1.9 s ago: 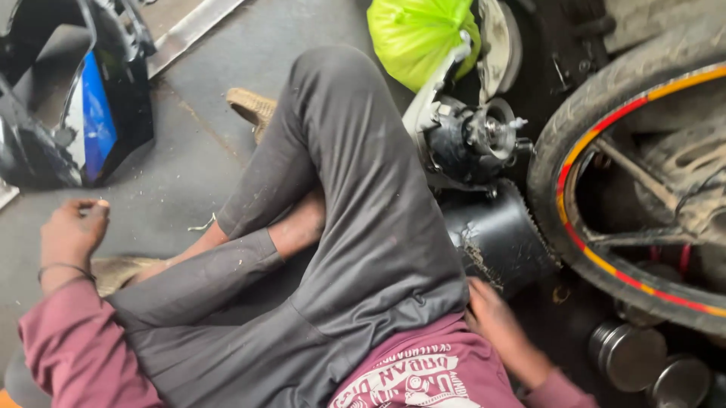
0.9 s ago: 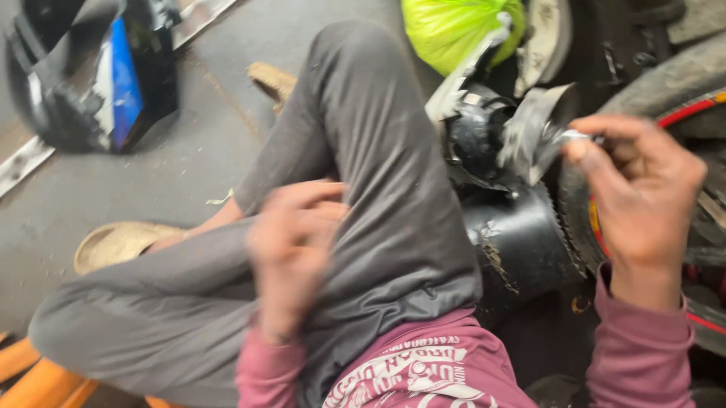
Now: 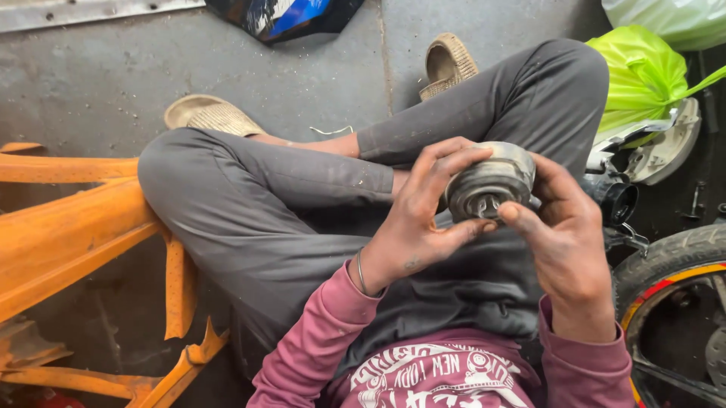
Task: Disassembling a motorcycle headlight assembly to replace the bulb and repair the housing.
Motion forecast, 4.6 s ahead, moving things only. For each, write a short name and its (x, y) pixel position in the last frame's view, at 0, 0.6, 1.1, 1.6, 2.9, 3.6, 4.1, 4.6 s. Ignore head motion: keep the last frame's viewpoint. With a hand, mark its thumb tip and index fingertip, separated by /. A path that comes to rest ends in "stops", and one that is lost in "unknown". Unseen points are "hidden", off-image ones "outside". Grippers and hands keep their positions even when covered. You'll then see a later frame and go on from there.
grey round rubber dust cover: (491, 182) (476, 175) (484, 207) (481, 196) (423, 197) (394, 190) (408, 189) (372, 152)
halogen headlight bulb: (488, 206) (476, 144) (505, 167) (522, 167) (450, 216) (523, 202) (459, 193) (491, 207)
left hand: (493, 235)/(481, 156) (467, 198)/(454, 149) (462, 229)/(449, 223) (462, 221)/(454, 144) (424, 244)/(430, 137) (360, 198)/(397, 131) (417, 232)/(434, 152) (358, 154)/(358, 107)
right hand: (516, 201)/(520, 157) (482, 201)/(503, 160) (482, 243)/(513, 196) (520, 178)/(526, 152) (447, 225)/(468, 230) (542, 192)/(548, 158) (420, 194)/(436, 170) (475, 180)/(470, 171)

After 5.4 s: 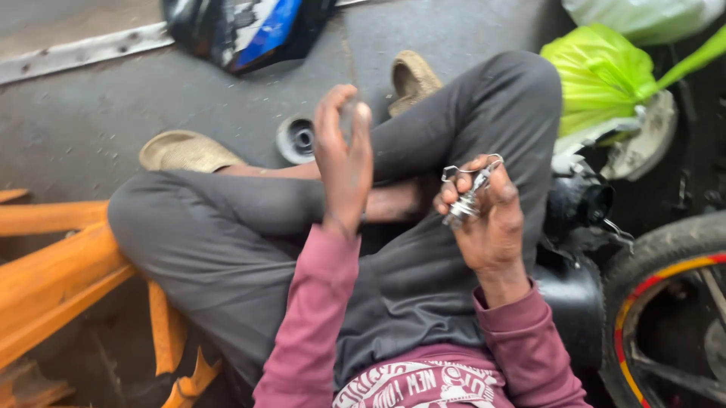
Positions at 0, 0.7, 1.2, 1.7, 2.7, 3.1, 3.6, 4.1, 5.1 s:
halogen headlight bulb: (467, 199) (590, 326) (579, 343) (568, 359) (523, 297) (490, 260) (370, 218) (331, 214) (331, 204)
bent wire retaining clip: (467, 168) (581, 285) (532, 314) (558, 319) (440, 277) stops
black headlight housing: (582, 198) (582, 198) (588, 202) (570, 144) (316, 201) (366, 190) (355, 197) (353, 200) (348, 194)
left hand: (363, 115)/(352, 97) (586, 218)/(596, 194) (583, 164)/(586, 147) (504, 106)/(527, 57) (255, 258)/(234, 232) (299, 236)/(273, 208) (287, 243)/(256, 217) stops
right hand: (504, 175)/(477, 171) (630, 296)/(604, 291) (552, 320)/(552, 329) (580, 319)/(565, 322) (543, 267)/(514, 267) (502, 265)/(511, 248) (380, 230)/(388, 209) (341, 222)/(341, 207) (339, 211)/(342, 198)

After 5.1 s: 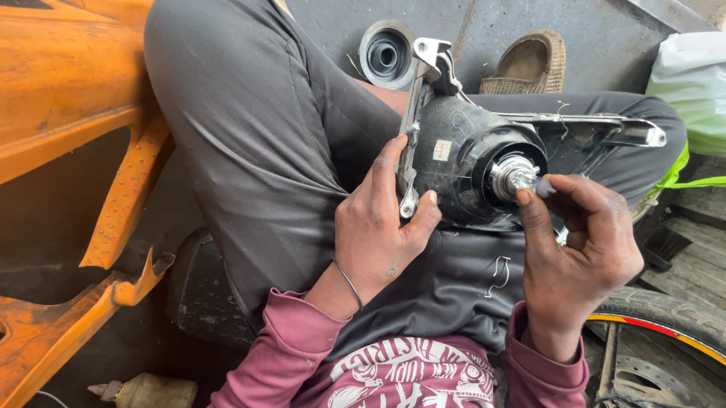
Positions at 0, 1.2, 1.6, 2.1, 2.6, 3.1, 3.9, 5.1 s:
halogen headlight bulb: (522, 180) (529, 182) (565, 187) (528, 175) (519, 171) (517, 168) (521, 171) (524, 156)
black headlight housing: (490, 164) (496, 159) (494, 156) (495, 152) (491, 151) (491, 148) (490, 151) (495, 140)
right hand: (526, 192)/(554, 184) (540, 201)/(571, 185) (592, 186)/(613, 198) (531, 180)/(563, 184) (518, 175)/(552, 185) (520, 176)/(553, 179) (522, 178)/(554, 180) (546, 170)/(572, 152)

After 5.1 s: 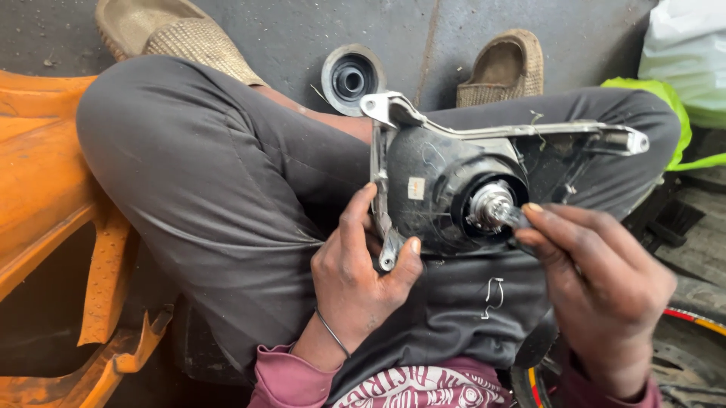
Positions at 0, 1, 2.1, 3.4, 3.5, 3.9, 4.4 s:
halogen headlight bulb: (499, 210) (538, 227) (514, 216) (481, 215) (482, 214) (489, 207) (494, 211)
bent wire retaining clip: (493, 298) (493, 298) (482, 274) (498, 226) (497, 225) (496, 221) (496, 237)
black headlight housing: (467, 190) (501, 190) (474, 185) (474, 177) stops
left hand: (415, 241)/(369, 184) (545, 241)/(547, 215) (479, 237)/(500, 190) (439, 235)/(458, 185) (438, 232)/(453, 189) (445, 227)/(455, 197) (457, 233)/(474, 188)
right hand: (523, 224)/(548, 207) (618, 275)/(634, 244) (531, 289)/(535, 274) (518, 238)/(523, 226) (519, 236)/(525, 225) (517, 226)/(523, 220) (527, 245)/(532, 231)

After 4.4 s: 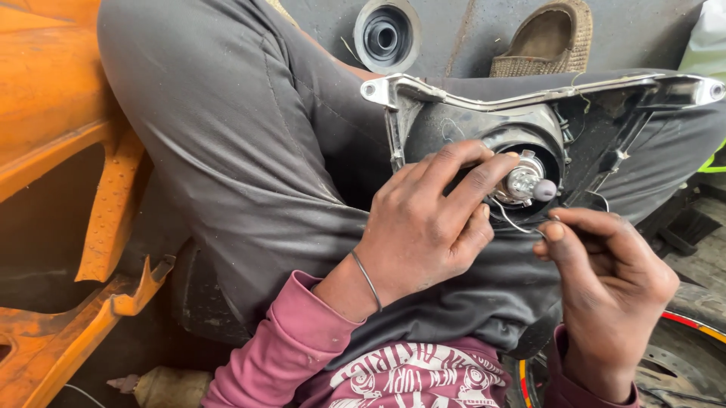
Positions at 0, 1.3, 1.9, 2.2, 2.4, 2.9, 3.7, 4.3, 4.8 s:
halogen headlight bulb: (526, 184) (481, 151) (494, 156) (490, 169) (487, 166) (472, 166) stops
bent wire retaining clip: (517, 223) (522, 221) (544, 235) (568, 221) (563, 226) (554, 235) (523, 182) (514, 176) (519, 174)
left hand: (483, 205)/(509, 155) (481, 141)/(477, 147) (508, 159)/(488, 149) (499, 166)/(485, 156) (497, 157)/(485, 147) (483, 148)/(476, 149) (484, 169)/(477, 157) (485, 172)/(474, 161) (486, 173)/(473, 162)
right hand: (555, 228)/(562, 214) (565, 240)/(580, 232) (588, 260)/(594, 255) (572, 250)/(593, 238) unknown

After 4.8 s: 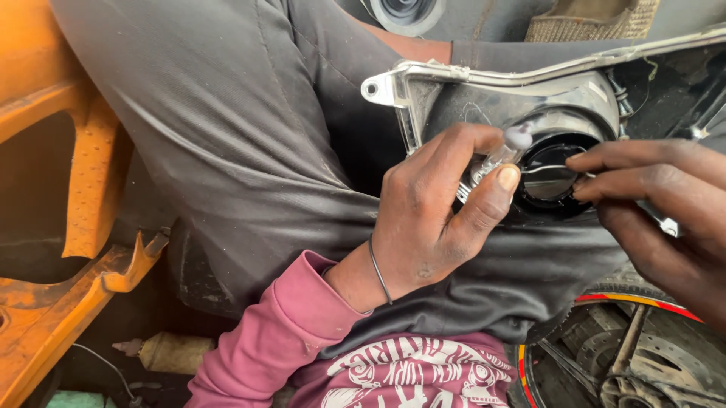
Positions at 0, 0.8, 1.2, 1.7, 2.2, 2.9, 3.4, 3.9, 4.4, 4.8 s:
halogen headlight bulb: (497, 160) (487, 182) (443, 160) (459, 157) (450, 156) (445, 151) (449, 161) stops
bent wire retaining clip: (548, 169) (547, 182) (557, 168) (564, 171) (556, 148) (548, 157) (523, 178) (536, 174) (547, 171) (546, 163)
left hand: (514, 171)/(495, 155) (482, 180)/(486, 159) (457, 143)/(480, 138) (481, 152)/(497, 153) (476, 154)/(491, 151) (471, 152)/(482, 157) (488, 160)/(488, 154) (488, 153)/(490, 146) (499, 156)/(492, 149) (495, 158)/(494, 152)
right hand: (599, 203)/(587, 187) (576, 223)/(583, 192) (610, 184)/(600, 152) (615, 179)/(618, 154) (608, 166)/(609, 135) (604, 169)/(588, 151) (541, 219)/(527, 187) (478, 216)/(477, 198) (587, 214)/(586, 190) (591, 201)/(589, 185)

